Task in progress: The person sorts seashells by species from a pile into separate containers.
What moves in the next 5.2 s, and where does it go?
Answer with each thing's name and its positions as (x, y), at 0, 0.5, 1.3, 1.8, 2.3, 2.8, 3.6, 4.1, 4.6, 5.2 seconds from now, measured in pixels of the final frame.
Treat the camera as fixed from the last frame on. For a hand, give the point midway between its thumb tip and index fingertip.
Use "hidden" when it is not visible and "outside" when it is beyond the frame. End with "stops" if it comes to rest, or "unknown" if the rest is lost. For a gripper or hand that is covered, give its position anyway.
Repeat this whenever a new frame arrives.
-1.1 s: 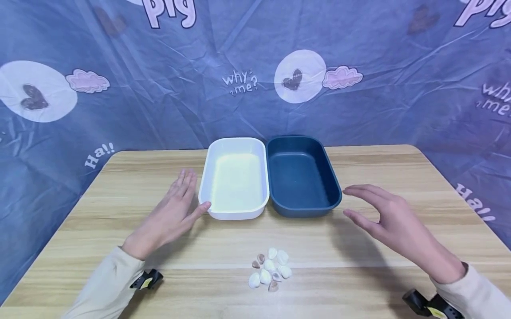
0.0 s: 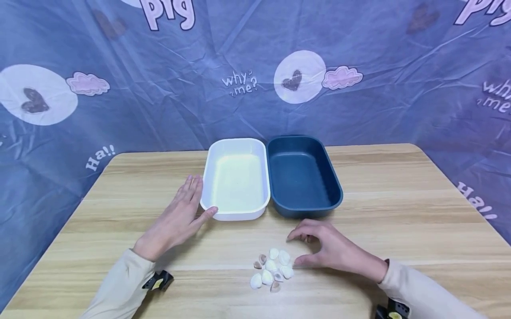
white seashell: (284, 257) (284, 257) (287, 259) (280, 249) (260, 215) (242, 194) (231, 195) (231, 199) (230, 204) (230, 204)
right hand: (296, 255) (290, 259) (291, 263) (285, 253) (265, 219) (244, 197) (230, 202) (232, 202) (253, 209) (275, 240)

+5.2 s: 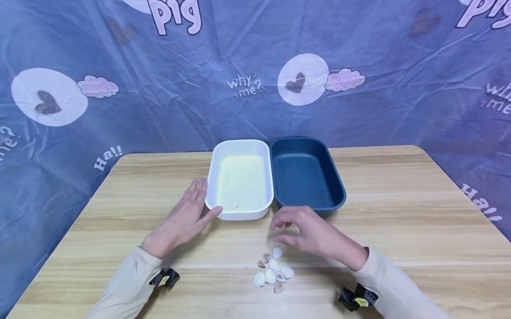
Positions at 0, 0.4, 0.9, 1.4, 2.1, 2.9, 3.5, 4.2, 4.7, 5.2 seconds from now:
white seashell: (287, 272) (287, 272) (287, 272) (287, 271) (285, 264) (256, 196) (238, 188) (242, 187) (245, 195) (245, 195)
right hand: (279, 239) (285, 252) (290, 277) (292, 278) (289, 270) (258, 200) (235, 190) (242, 186) (262, 191) (287, 250)

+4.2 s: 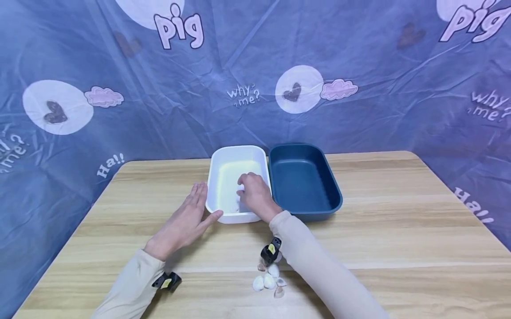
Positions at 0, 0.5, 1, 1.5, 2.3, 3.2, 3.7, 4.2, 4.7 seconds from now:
white seashell: (276, 255) (276, 255) (276, 255) (277, 254) (277, 250) (278, 256) (275, 254) (261, 221) (240, 200)
right hand: (242, 190) (261, 193) (286, 252) (285, 259) (281, 255) (283, 263) (280, 260) (265, 227) (243, 202)

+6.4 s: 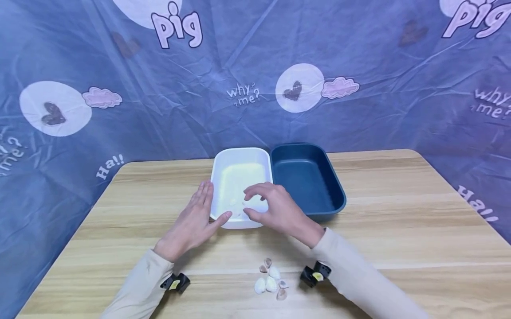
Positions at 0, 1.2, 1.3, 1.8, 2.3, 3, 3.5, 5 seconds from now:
white seashell: (274, 272) (274, 272) (274, 272) (275, 270) (274, 270) (262, 238) (246, 208) (243, 188)
right hand: (249, 207) (280, 275) (280, 276) (278, 278) (277, 278) (265, 244) (249, 214) (243, 190)

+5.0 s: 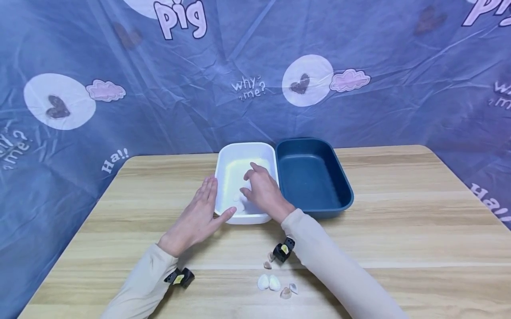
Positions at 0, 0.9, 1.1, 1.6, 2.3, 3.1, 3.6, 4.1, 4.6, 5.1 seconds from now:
white seashell: (275, 283) (275, 283) (275, 283) (275, 283) (277, 283) (273, 241) (261, 212) (249, 194) (252, 182) (255, 179)
right hand: (247, 186) (270, 233) (271, 252) (279, 290) (280, 289) (276, 246) (264, 215) (253, 196) (256, 183) (260, 180)

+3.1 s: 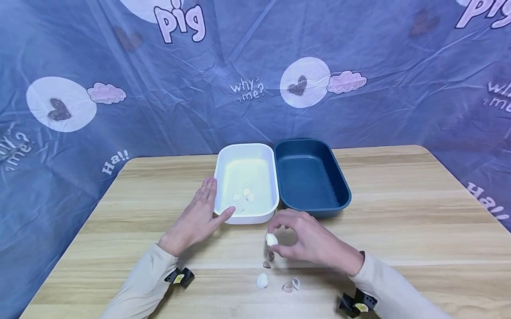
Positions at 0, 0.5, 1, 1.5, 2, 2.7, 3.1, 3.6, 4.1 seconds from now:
white seashell: (271, 240) (259, 211) (248, 194) (251, 182) (254, 180) (255, 185) stops
right hand: (275, 244) (262, 214) (252, 196) (255, 183) (258, 181) (257, 179) (260, 192) (261, 215) (263, 240)

